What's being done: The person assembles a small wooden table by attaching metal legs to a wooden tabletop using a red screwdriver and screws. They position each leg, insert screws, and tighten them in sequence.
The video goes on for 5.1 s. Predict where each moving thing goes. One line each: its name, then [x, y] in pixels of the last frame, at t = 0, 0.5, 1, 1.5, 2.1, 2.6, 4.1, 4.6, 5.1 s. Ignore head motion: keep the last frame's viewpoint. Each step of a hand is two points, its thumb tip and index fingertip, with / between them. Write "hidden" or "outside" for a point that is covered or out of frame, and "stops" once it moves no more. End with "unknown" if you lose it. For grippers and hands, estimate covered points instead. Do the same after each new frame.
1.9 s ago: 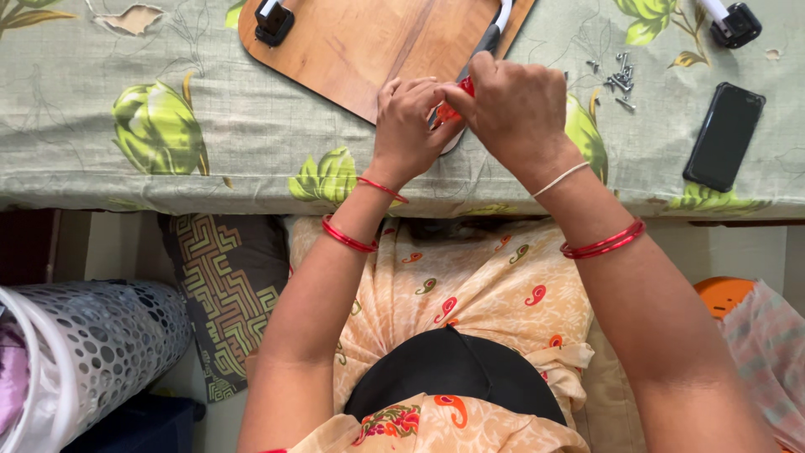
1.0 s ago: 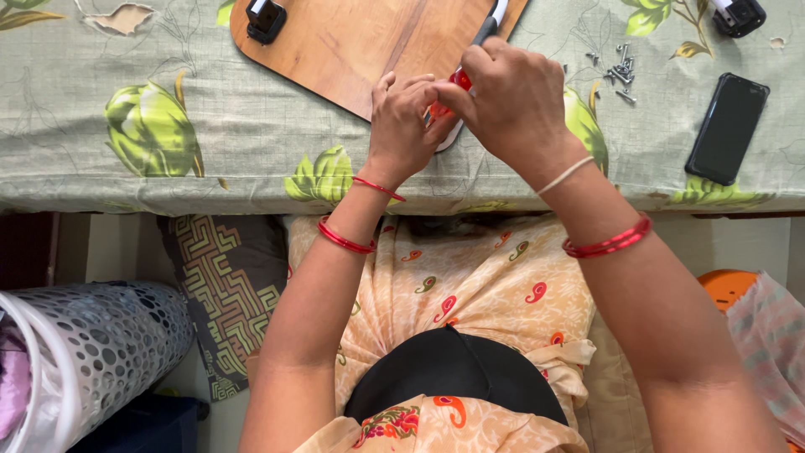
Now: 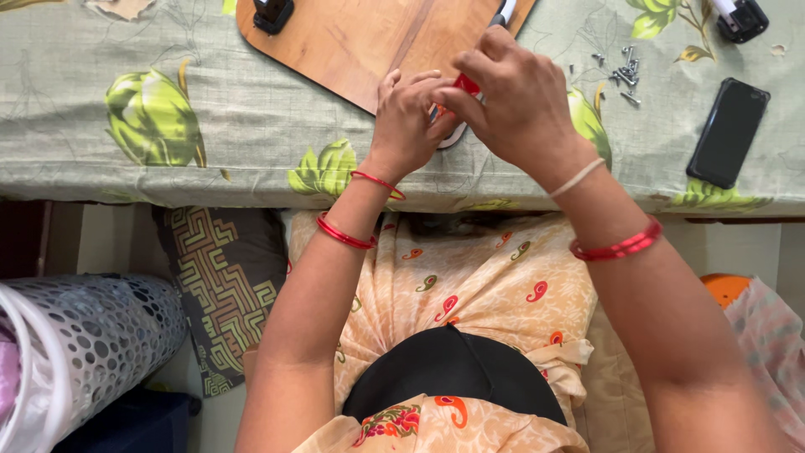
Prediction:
red screwdriver: [458, 93] [452, 100] [441, 94] [451, 96] [449, 96] [449, 105] [449, 87] [454, 94] [445, 102]
left hand: [465, 109]/[459, 92] [467, 110]/[458, 83] [456, 98]/[445, 96] [469, 107]/[456, 92] [468, 105]/[458, 89] [463, 106]/[454, 95] [460, 98]/[450, 104] [460, 109]/[457, 109] [459, 114]/[447, 114]
right hand: [441, 96]/[463, 73] [460, 79]/[469, 73] [445, 79]/[451, 59] [460, 90]/[466, 72] [461, 97]/[455, 71] [458, 82]/[467, 74] [435, 76]/[465, 69] [438, 77]/[456, 77] [456, 100]/[449, 75]

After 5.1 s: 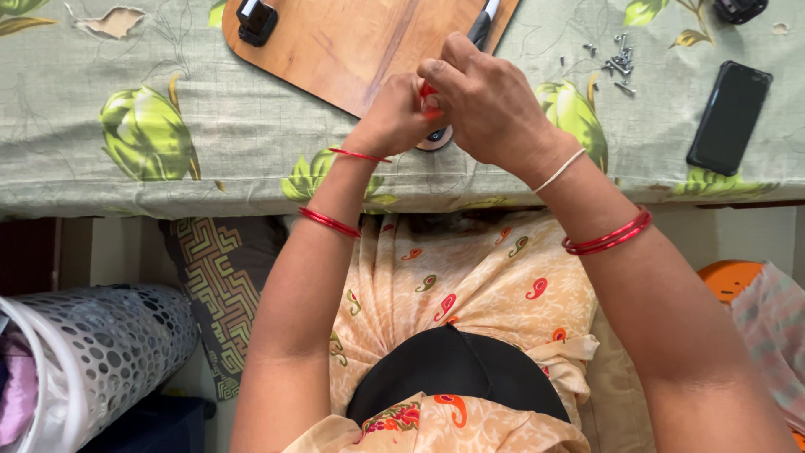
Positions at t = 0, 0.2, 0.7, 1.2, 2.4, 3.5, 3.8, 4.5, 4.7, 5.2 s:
red screwdriver: [429, 98] [430, 88] [449, 85] [465, 83] [651, 107] [628, 69] [642, 69] [641, 90] [652, 94] [638, 91]
small dark screw: [589, 49] [589, 49] [589, 49] [589, 49] [589, 49] [589, 49] [585, 24] [556, 48] [581, 39] [554, 46]
left hand: [445, 109]/[434, 110] [441, 82]/[438, 87] [459, 109]/[461, 93] [463, 108]/[459, 75] [537, 126]/[532, 97] [530, 138]/[520, 105] [531, 111]/[519, 88] [542, 66]/[543, 67] [538, 71]/[525, 67] [533, 48]/[540, 58]
right hand: [437, 97]/[427, 72] [429, 80]/[435, 62] [422, 77]/[455, 80] [436, 64]/[479, 72] [664, 111]/[672, 109] [637, 72]/[645, 67] [659, 69]/[664, 68] [678, 96]/[682, 95] [689, 100]/[693, 101] [678, 97]/[683, 98]

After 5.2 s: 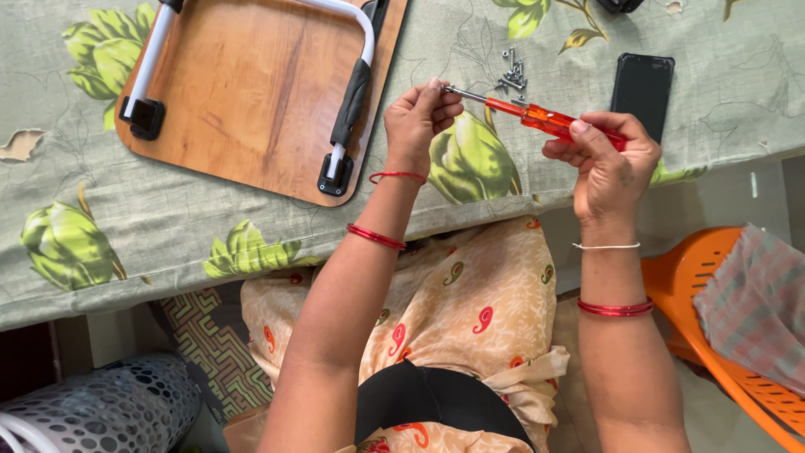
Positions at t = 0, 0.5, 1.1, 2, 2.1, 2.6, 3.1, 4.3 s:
red screwdriver: [541, 118] [505, 128] [457, 128] [363, 146] [361, 147] [351, 145] [363, 142] [359, 151]
small dark screw: [444, 88] [409, 111] [354, 122] [316, 179] [316, 180] [317, 183] hidden hidden
left hand: [436, 81]/[448, 87] [405, 95]/[414, 110] [342, 95]/[354, 95] [355, 192]/[337, 148] [356, 191]/[337, 149] [354, 191]/[342, 152] [380, 161]/[359, 123] [379, 154]/[368, 132]
right hand: [581, 121]/[587, 119] [538, 132]/[548, 125] [483, 134]/[496, 117] [370, 141]/[367, 118] [368, 143]/[363, 118] [352, 141]/[351, 118] [326, 155]/[383, 132] [341, 142]/[382, 131]

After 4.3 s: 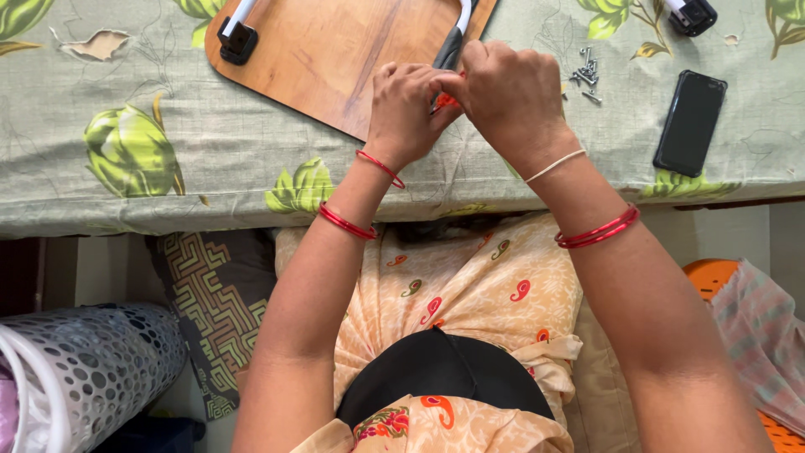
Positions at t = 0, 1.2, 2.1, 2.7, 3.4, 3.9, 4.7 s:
red screwdriver: [448, 98] [449, 89] [455, 84] [456, 78] [450, 83] [444, 79] [455, 77]
left hand: [461, 107]/[455, 85] [465, 100]/[452, 85] [468, 100]/[461, 75] [463, 98]/[459, 73] [465, 96]/[455, 78] [458, 89]/[450, 76] [466, 95]/[453, 80]
right hand: [441, 81]/[480, 77] [438, 74]/[470, 70] [460, 76]/[464, 65] [465, 70]/[471, 58] [457, 78]/[449, 63] [437, 59]/[455, 52] [462, 75]/[453, 52]

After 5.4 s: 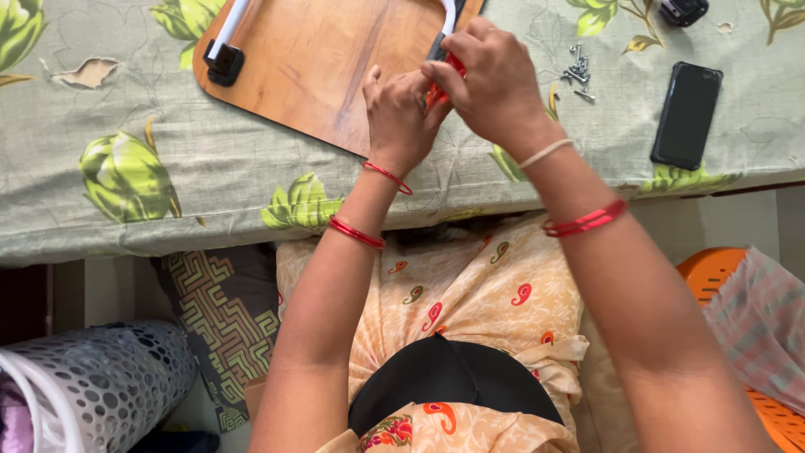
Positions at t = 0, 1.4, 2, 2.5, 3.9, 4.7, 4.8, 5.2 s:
red screwdriver: [441, 83] [430, 78] [437, 84] [426, 97] [435, 87] [433, 85] [438, 77] [438, 80]
left hand: [453, 95]/[441, 87] [449, 88]/[430, 84] [453, 104]/[435, 94] [439, 96]/[434, 86] [446, 102]/[440, 90] [441, 103]/[435, 97] [439, 109]/[433, 104] [445, 100]/[431, 95]
right hand: [428, 63]/[447, 53] [416, 63]/[444, 62] [442, 84]/[435, 67] [423, 76]/[438, 69] [438, 77]/[446, 62] [432, 86]/[439, 57] [426, 86]/[448, 62] [409, 68]/[456, 76]

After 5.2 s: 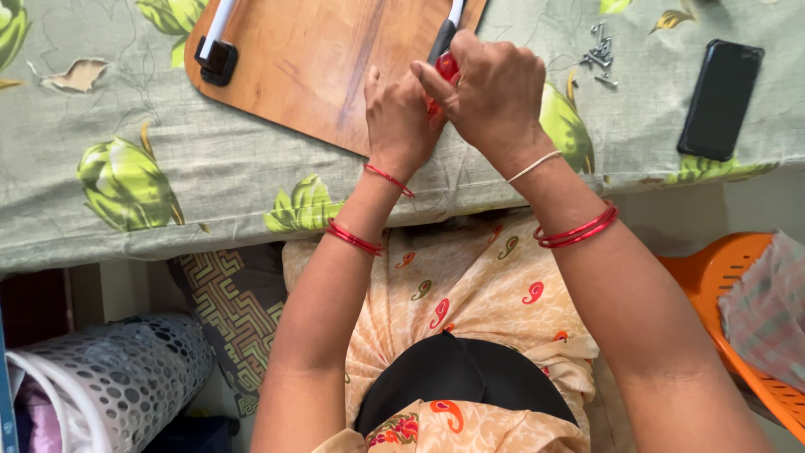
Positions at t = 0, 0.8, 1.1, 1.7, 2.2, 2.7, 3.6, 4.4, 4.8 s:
red screwdriver: [441, 78] [597, 48] [573, 51] [580, 43] [572, 64] [524, 66] [507, 63] [467, 67] [453, 64]
small dark screw: [526, 64] [526, 64] [526, 64] [498, 38] [470, 89] [416, 91] [388, 90] [366, 93] [296, 94]
left hand: [449, 96]/[435, 91] [485, 117]/[481, 93] [484, 114]/[479, 93] [452, 82]/[463, 81] [456, 97]/[464, 102] [418, 84]/[431, 81] [402, 83]/[417, 85] [396, 88]/[407, 91] [384, 93]/[396, 97]
right hand: [409, 68]/[460, 75] [602, 25]/[624, 26] [578, 34]/[599, 35] [617, 17]/[625, 22] [628, 32]/[633, 26] [566, 47]/[575, 38] [552, 45]/[566, 31] [498, 60]/[511, 31] [483, 54]/[497, 29]

